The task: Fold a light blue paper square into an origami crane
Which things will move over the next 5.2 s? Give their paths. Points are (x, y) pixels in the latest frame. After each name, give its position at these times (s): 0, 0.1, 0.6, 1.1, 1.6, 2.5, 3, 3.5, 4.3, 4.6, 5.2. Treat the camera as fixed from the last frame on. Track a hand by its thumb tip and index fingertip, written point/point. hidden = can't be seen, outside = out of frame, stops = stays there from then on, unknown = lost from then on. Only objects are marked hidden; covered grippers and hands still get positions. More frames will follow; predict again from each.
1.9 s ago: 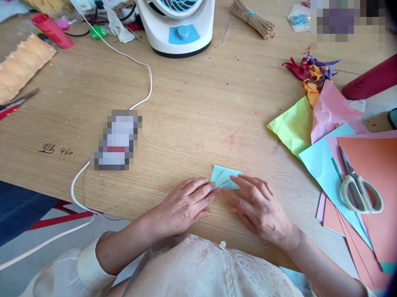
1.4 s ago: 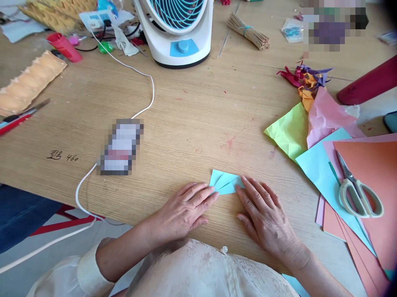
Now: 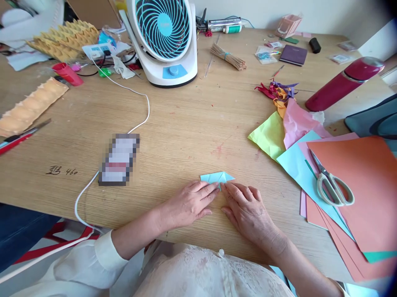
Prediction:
light blue folded origami paper: (218, 178) (217, 179) (218, 183) (212, 190) (211, 192) (211, 192) (211, 192) (209, 189) stops
left hand: (213, 213)/(220, 192) (215, 213)/(220, 194) (207, 194)/(219, 195) (211, 204)/(215, 193) (211, 214)/(215, 195) (202, 201)/(203, 201) (203, 202)/(204, 202) (205, 202)/(204, 205) (207, 194)/(206, 198) (207, 193)/(206, 195) (203, 192)/(207, 194)
right hand: (226, 204)/(220, 188) (226, 203)/(220, 186) (226, 208)/(219, 195) (228, 210)/(218, 199) (227, 206)/(215, 198) (229, 205)/(226, 207) (225, 204)/(223, 207) (222, 205)/(217, 199) (223, 198)/(222, 200) stops

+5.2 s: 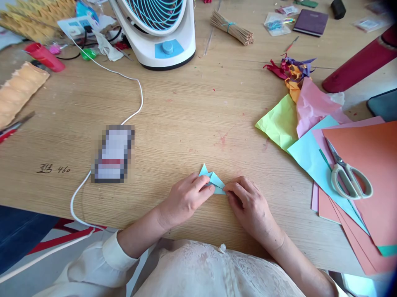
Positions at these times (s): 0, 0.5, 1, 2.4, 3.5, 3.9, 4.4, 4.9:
left hand: (206, 188)/(210, 190) (217, 219)/(224, 188) (216, 221)/(224, 190) (216, 215)/(221, 187) (217, 213)/(224, 181) (216, 206)/(227, 179) (216, 190)/(230, 174) (218, 189)/(222, 175)
right hand: (230, 192)/(225, 195) (233, 194)/(227, 195) (241, 208)/(227, 197) (233, 211)/(229, 193) (226, 216)/(224, 192) (227, 217)/(224, 196) (228, 224)/(222, 208) (228, 224)/(219, 212)

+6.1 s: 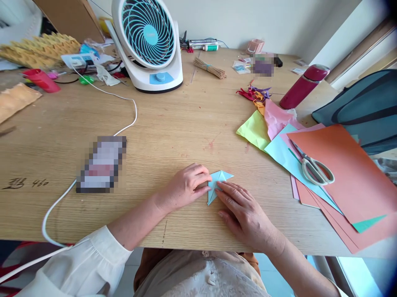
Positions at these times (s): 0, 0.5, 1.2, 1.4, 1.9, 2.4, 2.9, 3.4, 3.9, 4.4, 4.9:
light blue folded origami paper: (216, 181) (216, 182) (215, 182) (215, 181) (216, 182) (216, 182) (217, 182) (218, 180) (217, 182) (224, 153) (225, 148)
left hand: (209, 187)/(211, 184) (210, 188)/(212, 183) (209, 188)/(212, 184) (210, 189)/(212, 184) (211, 193)/(212, 185) (208, 191)/(214, 186) (209, 198)/(214, 185) (209, 199)/(212, 185) (210, 200)/(205, 180) (229, 163)/(223, 163) (232, 148)/(230, 152)
right hand: (222, 211)/(215, 192) (223, 209)/(214, 192) (222, 205)/(213, 191) (222, 205)/(213, 191) (223, 204)/(213, 191) (224, 203)/(212, 191) (224, 203)/(214, 190) (224, 204)/(214, 189) (225, 185)/(225, 174) (227, 155)/(230, 151) (238, 145)/(232, 144)

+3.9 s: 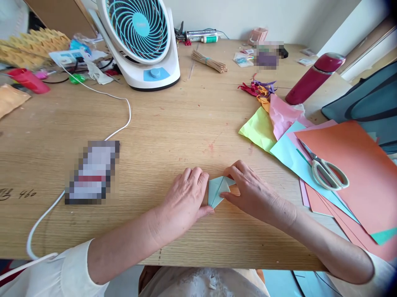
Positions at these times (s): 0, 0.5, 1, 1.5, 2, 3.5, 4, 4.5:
light blue folded origami paper: (218, 189) (226, 158) (227, 152) (238, 157) (230, 158) (221, 193) (217, 192) (221, 197)
left hand: (211, 209)/(205, 187) (232, 170)/(225, 168) (235, 152)/(233, 155) (240, 154)/(230, 160) (225, 160)/(213, 169) (216, 199)/(220, 198) (218, 206)/(225, 197) (216, 199)/(217, 205)
right hand: (227, 192)/(227, 180) (229, 160)/(232, 155) (242, 148)/(235, 147) (246, 154)/(238, 151) (236, 156)/(237, 154) (239, 205)/(230, 204) (241, 213)/(229, 207) (234, 205)/(230, 208)

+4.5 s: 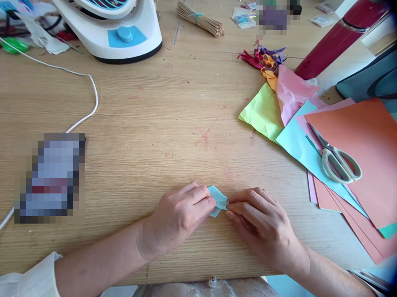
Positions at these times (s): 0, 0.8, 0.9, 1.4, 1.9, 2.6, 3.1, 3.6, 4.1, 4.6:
light blue folded origami paper: (217, 200) (219, 201) (219, 201) (220, 202) (219, 202) (218, 203) (219, 209) (224, 173) (220, 176) (220, 176)
left hand: (211, 205)/(213, 210) (214, 198)/(211, 201) (214, 198)/(211, 201) (214, 198)/(211, 199) (217, 198)/(212, 198) (215, 197)/(213, 197) (214, 204)/(214, 201) (224, 160)/(221, 164) (227, 163)/(218, 169) (227, 156)/(211, 168)
right hand: (233, 210)/(229, 214) (233, 200)/(238, 209) (232, 200)/(238, 208) (234, 200)/(239, 209) (238, 213)/(225, 204) (237, 228)/(226, 208) (253, 215)/(242, 197) (221, 173)/(224, 177) (213, 174)/(223, 182) (215, 178)/(219, 182)

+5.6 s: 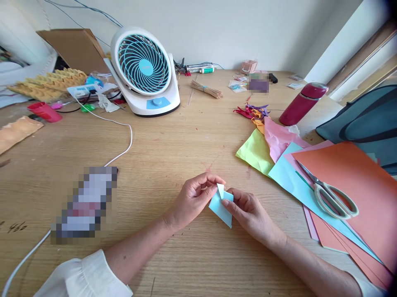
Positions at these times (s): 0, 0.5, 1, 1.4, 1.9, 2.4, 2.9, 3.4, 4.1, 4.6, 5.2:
light blue folded origami paper: (222, 205) (222, 207) (222, 207) (222, 207) (222, 208) (221, 208) (224, 202) stops
left hand: (219, 185)/(224, 186) (228, 196)/(223, 193) (226, 198)/(223, 196) (225, 198)/(223, 196) (226, 201)/(221, 199) (220, 195)/(217, 196) (216, 189)/(218, 191) (219, 195)/(220, 197) (222, 192)/(218, 194) (223, 192)/(219, 197) (222, 193)/(219, 191)
right hand: (220, 202)/(227, 211) (219, 207)/(216, 207) (219, 207)/(223, 212) (218, 207)/(221, 211) (219, 208)/(219, 210) (221, 206)/(221, 211) (226, 198)/(226, 206) (231, 193)/(231, 202) (229, 196)/(231, 197) (225, 199)/(228, 197) (224, 201)/(227, 200)

